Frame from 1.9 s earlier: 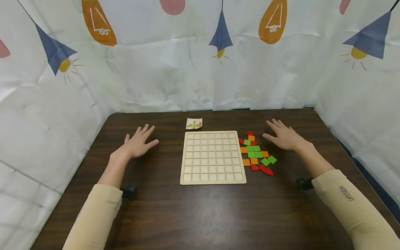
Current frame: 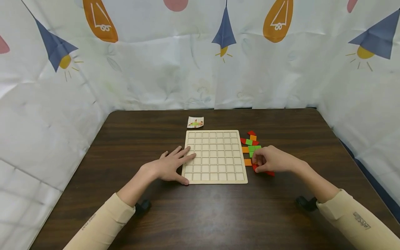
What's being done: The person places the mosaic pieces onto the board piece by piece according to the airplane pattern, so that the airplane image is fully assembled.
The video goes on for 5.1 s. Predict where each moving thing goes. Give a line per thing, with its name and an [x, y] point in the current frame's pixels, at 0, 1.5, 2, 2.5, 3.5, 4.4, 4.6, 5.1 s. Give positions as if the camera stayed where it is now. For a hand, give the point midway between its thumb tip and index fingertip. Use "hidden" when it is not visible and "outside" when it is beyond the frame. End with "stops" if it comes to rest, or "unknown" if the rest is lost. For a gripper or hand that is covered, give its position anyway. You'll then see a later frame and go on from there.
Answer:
red quarter-circle tile: [254, 167] [254, 167] [255, 167] [254, 167] [254, 169] [254, 169] [255, 166] [249, 155]
right hand: [251, 170] [251, 170] [251, 167] [250, 169] [250, 172] [250, 174] [250, 170] [244, 158]

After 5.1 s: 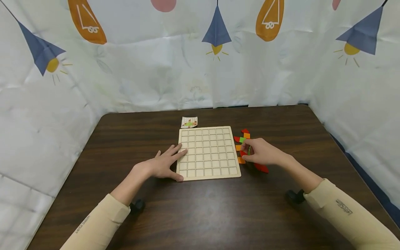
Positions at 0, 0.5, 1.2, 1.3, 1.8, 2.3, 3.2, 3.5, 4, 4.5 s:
red quarter-circle tile: [242, 153] [237, 146] [231, 138] [231, 138] [230, 139] [228, 140] stops
right hand: [238, 156] [232, 149] [227, 141] [225, 142] [224, 143] [222, 144] [224, 141] [232, 139] [241, 139] [238, 149]

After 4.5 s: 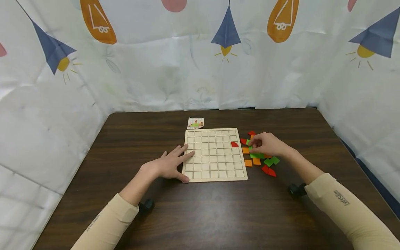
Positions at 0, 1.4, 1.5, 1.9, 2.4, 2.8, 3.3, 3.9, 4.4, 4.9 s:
orange square tile: [246, 150] [242, 146] [241, 146] [239, 147] [235, 150] stops
right hand: [245, 151] [238, 149] [237, 149] [234, 150] [232, 152] [231, 152] [240, 144] [251, 136] [252, 140] [255, 141]

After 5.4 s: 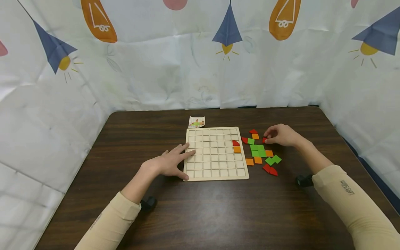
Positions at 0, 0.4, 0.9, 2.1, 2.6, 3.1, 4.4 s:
red quarter-circle tile: [264, 140] [265, 140] [262, 139] [242, 151] [240, 153] [238, 156] [238, 156]
right hand: [260, 140] [260, 142] [257, 141] [237, 153] [234, 157] [232, 158] [253, 137]

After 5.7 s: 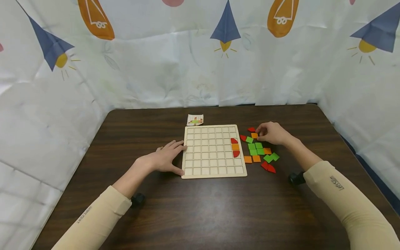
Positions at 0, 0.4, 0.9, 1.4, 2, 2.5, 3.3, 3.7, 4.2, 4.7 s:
orange square tile: [254, 135] [254, 135] [250, 135] [242, 138] [236, 142] [231, 144] [228, 146] stops
right hand: [252, 137] [252, 137] [248, 136] [239, 138] [232, 144] [228, 146] [224, 148] [226, 148] [237, 145] [252, 145]

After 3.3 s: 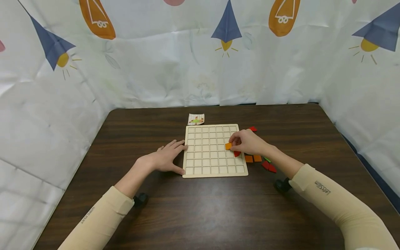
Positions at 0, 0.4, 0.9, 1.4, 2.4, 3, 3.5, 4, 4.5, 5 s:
orange square tile: [269, 151] [269, 151] [269, 151] [269, 151] [269, 145] [268, 145] [263, 142] [245, 147] [234, 151] [231, 153]
right hand: [225, 148] [227, 147] [238, 145] [253, 144] [266, 145] [265, 146] [260, 144] [243, 149] [231, 152] [227, 155]

